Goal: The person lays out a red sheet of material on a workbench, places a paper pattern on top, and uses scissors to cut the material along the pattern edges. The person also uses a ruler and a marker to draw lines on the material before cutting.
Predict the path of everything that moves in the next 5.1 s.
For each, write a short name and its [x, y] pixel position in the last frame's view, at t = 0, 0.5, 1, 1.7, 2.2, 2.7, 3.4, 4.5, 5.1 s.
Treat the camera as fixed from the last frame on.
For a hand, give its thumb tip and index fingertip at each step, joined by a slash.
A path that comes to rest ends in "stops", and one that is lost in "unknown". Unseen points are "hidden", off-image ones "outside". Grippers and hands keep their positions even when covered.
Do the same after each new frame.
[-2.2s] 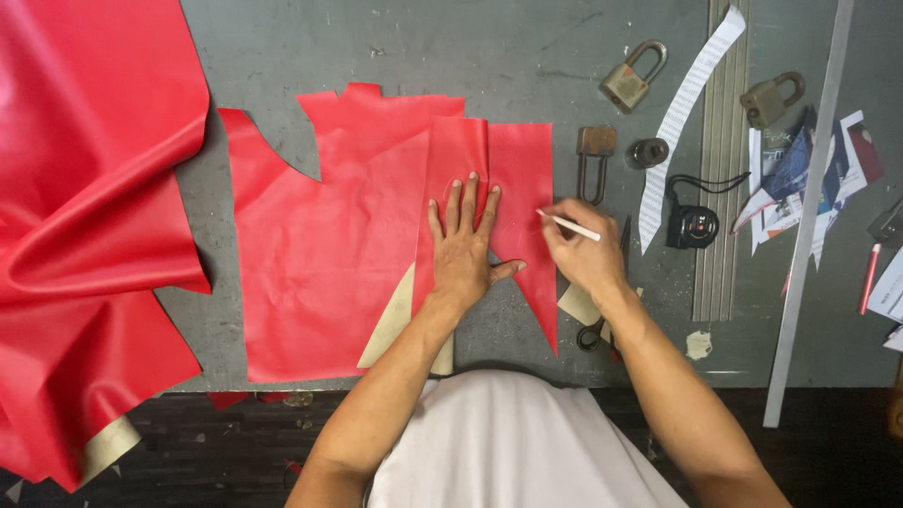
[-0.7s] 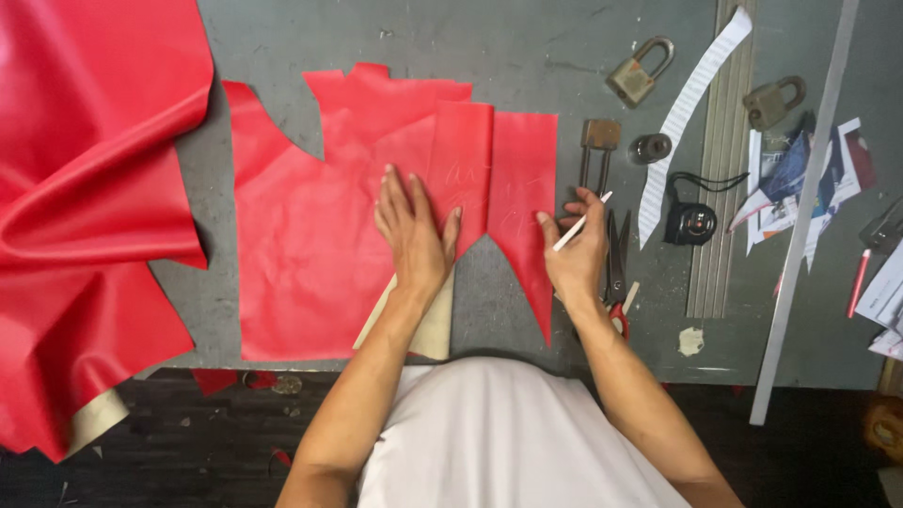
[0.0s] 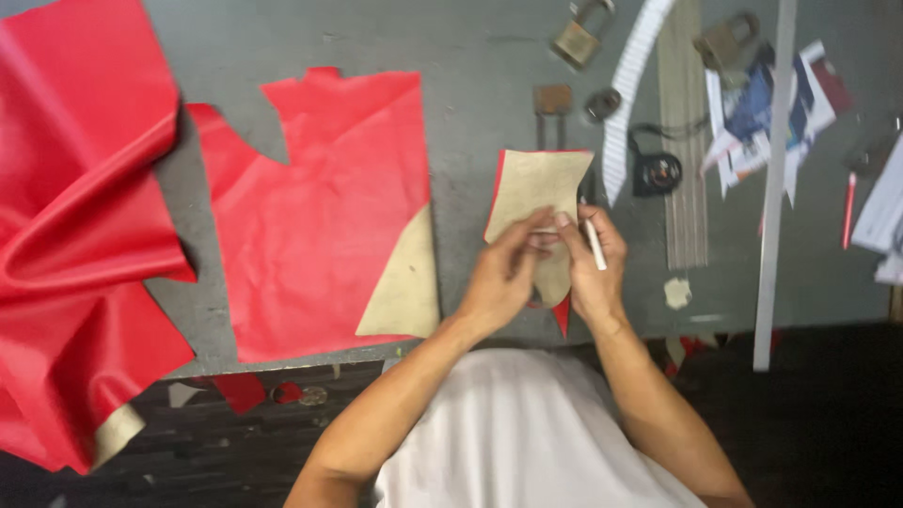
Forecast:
white marking pen: [593, 237] [710, 421] [755, 424] [657, 374] [584, 365] [532, 259] [534, 185] stops
small pointed red leather piece: [536, 212] [658, 387] [714, 380] hidden hidden hidden hidden hidden hidden
flat notched red leather sheet: [327, 219] [322, 220] [357, 242] [337, 220] [327, 203] stops
printed paper pattern with maroon end: [818, 92] [818, 92] [818, 92] [818, 92] [818, 92] [818, 92] [818, 92] [795, 53] [825, 86]
left hand: [531, 245]/[545, 212] [391, 255]/[378, 241] [453, 256]/[449, 246] [338, 276]/[327, 264] [274, 259]/[240, 237] [280, 237]/[247, 208] [274, 243]/[248, 222] [270, 248]/[244, 226] [273, 242]/[247, 220]
right hand: [565, 220]/[563, 215] [676, 393]/[669, 394] [737, 403]/[737, 395] [652, 357]/[655, 350] [567, 351]/[571, 342] [519, 257]/[526, 235] [570, 178]/[553, 159] [794, 83]/[813, 57] [891, 100]/[901, 89]

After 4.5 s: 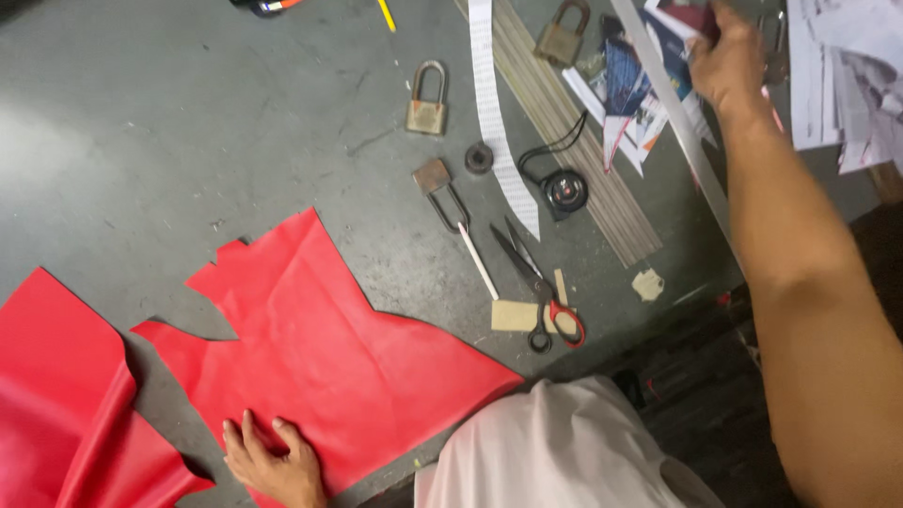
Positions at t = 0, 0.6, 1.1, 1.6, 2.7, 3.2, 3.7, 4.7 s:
printed paper pattern with maroon end: [680, 28] [736, 26] [769, 11] [407, 312] [401, 395] [398, 384] [403, 385] [410, 389]
left hand: [277, 421]/[245, 414] [276, 417]/[245, 410] [277, 403]/[245, 396] [414, 361]/[384, 333] [381, 373]/[367, 347] [382, 359]/[344, 318] [396, 378]/[344, 317] [419, 430]/[395, 370]
right hand: [701, 39]/[708, 9] [818, 3]/outside [761, 83]/[760, 63] [463, 334]/[467, 329] [458, 399]/[466, 379] [457, 405]/[463, 379] [459, 402]/[475, 382] [464, 402]/[477, 382]

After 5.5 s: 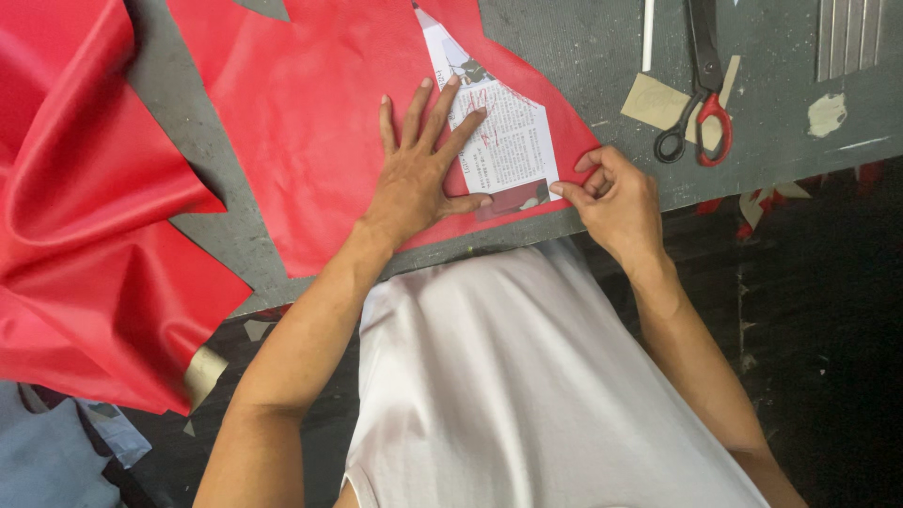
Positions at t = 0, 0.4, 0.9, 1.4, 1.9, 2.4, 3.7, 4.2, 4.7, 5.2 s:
printed paper pattern with maroon end: [499, 134] [503, 134] [503, 135] [501, 135] [501, 135] [499, 135] [488, 127] [438, 78] stops
rusty long-shackle padlock: outside outside outside outside outside outside outside outside outside [507, 167]
right hand: [555, 187]/[579, 171] [557, 187]/[579, 172] [555, 191]/[581, 174] [554, 191]/[580, 174] [554, 192]/[579, 174] [554, 192]/[579, 173] [556, 188]/[578, 173] outside outside [525, 154]/[543, 201]

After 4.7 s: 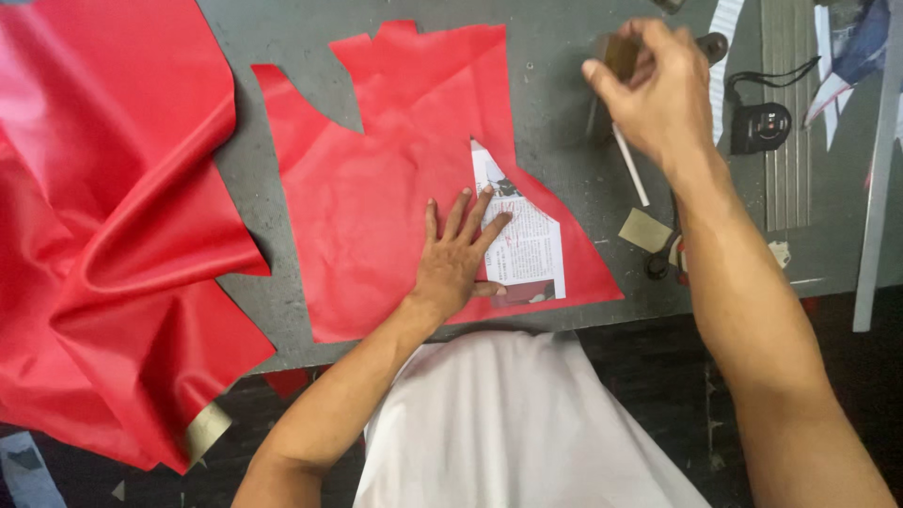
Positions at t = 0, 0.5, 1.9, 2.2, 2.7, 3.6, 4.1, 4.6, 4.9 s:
white marking pen: [631, 164] [631, 164] [631, 164] [616, 155] [857, 125] outside [843, 300] [527, 376] [496, 370]
rusty long-shackle padlock: [614, 73] [529, 268] [537, 267] stops
round dark metal socket: [711, 49] [711, 49] [498, 145] [504, 156] stops
long metal ruler: [886, 127] [886, 127] [886, 127] [886, 127] [886, 127] outside [885, 216] [470, 157] [447, 155]
left hand: [500, 298]/[507, 214] [498, 300]/[505, 214] [484, 200]/[479, 117] [485, 191]/[477, 119] [432, 183]/[421, 149] [403, 185]/[397, 163] [402, 174]/[401, 151] [427, 168]/[411, 122] [454, 211]/[435, 138]
right hand: [593, 85]/[625, 55] [544, 258]/[552, 296] [497, 166]/[499, 121] [607, 154]/[625, 127] [862, 139]/[875, 124] [886, 183]/[894, 196] [801, 305]/[777, 325] [519, 369]/[515, 377] [487, 361]/[488, 374]

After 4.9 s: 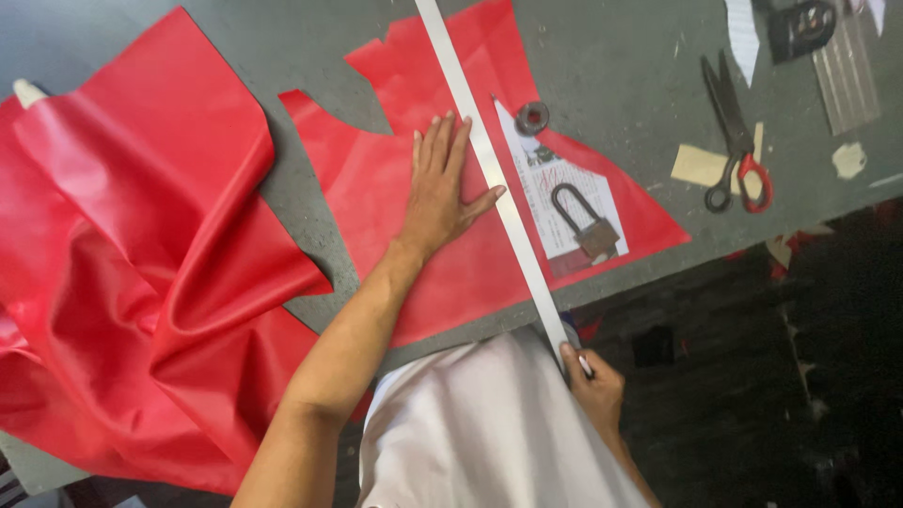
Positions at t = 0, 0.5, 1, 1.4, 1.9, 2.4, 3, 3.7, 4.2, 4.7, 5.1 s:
white marking pen: [583, 363] [571, 359] [568, 359] [566, 359] [566, 358] [565, 357] [586, 281] [474, 92] [490, 153] [576, 324] [592, 347]
long metal ruler: [476, 127] [475, 131] [474, 131] [475, 131] [474, 131] [474, 131] [481, 133] [449, 100] [420, 68] [458, 118] [463, 141]
left hand: [499, 191]/[465, 119] [502, 220]/[478, 125] [501, 222]/[476, 126] [503, 223]/[477, 126] [502, 227]/[476, 126] [501, 228]/[476, 125] [502, 228]/[476, 124] [504, 222]/[470, 112] [501, 211]/[462, 101] [490, 213]/[454, 110] [454, 178]/[415, 119]
right hand: [566, 347]/[569, 362] [555, 345]/[555, 359] [552, 346]/[551, 362] [551, 344]/[551, 362] [548, 345]/[547, 362] [547, 346]/[547, 356] [588, 294]/[591, 272] [498, 112]/[491, 102] [517, 179]/[510, 172] [572, 347]/[560, 336] [588, 355]/[580, 359]

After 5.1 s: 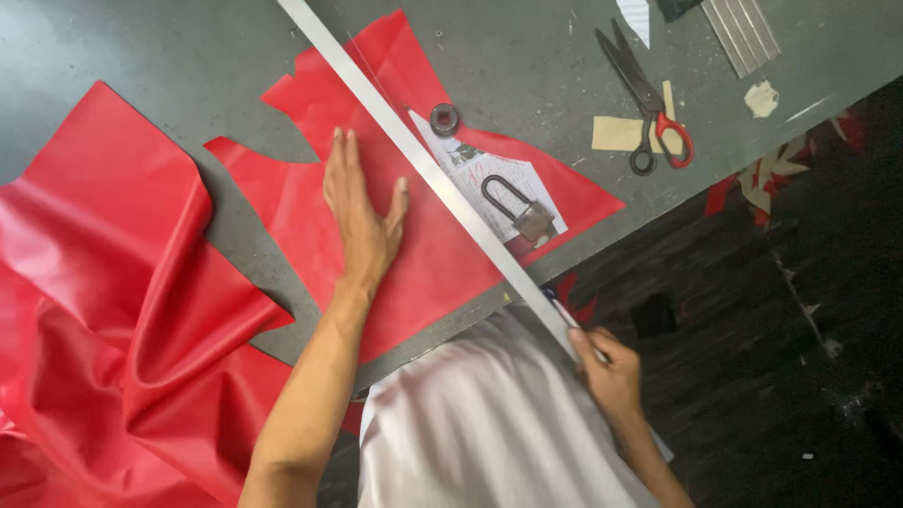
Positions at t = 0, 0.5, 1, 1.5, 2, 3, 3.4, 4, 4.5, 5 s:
white marking pen: [577, 327] [710, 342] [702, 348] [701, 353] [695, 352] [695, 354] [694, 354] [699, 349] [703, 348] [743, 312]
long metal ruler: [409, 145] [564, 120] [554, 107] [563, 106] stops
left hand: [408, 183]/[355, 133] [499, 151]/[510, 110] [540, 138]/[554, 94] [549, 144]/[558, 95] [555, 148]/[566, 97] [542, 144]/[563, 97] [542, 142]/[563, 97] [542, 147]/[562, 99] [542, 147]/[562, 99] [554, 126]/[558, 105]
right hand: [576, 335]/[570, 341] [705, 350]/[701, 361] [695, 354]/[690, 369] [692, 357]/[683, 369] [688, 358]/[678, 374] [689, 360]/[679, 377] [688, 360]/[678, 376] [687, 358]/[680, 360] [687, 356]/[683, 359] [704, 320]/[713, 305]

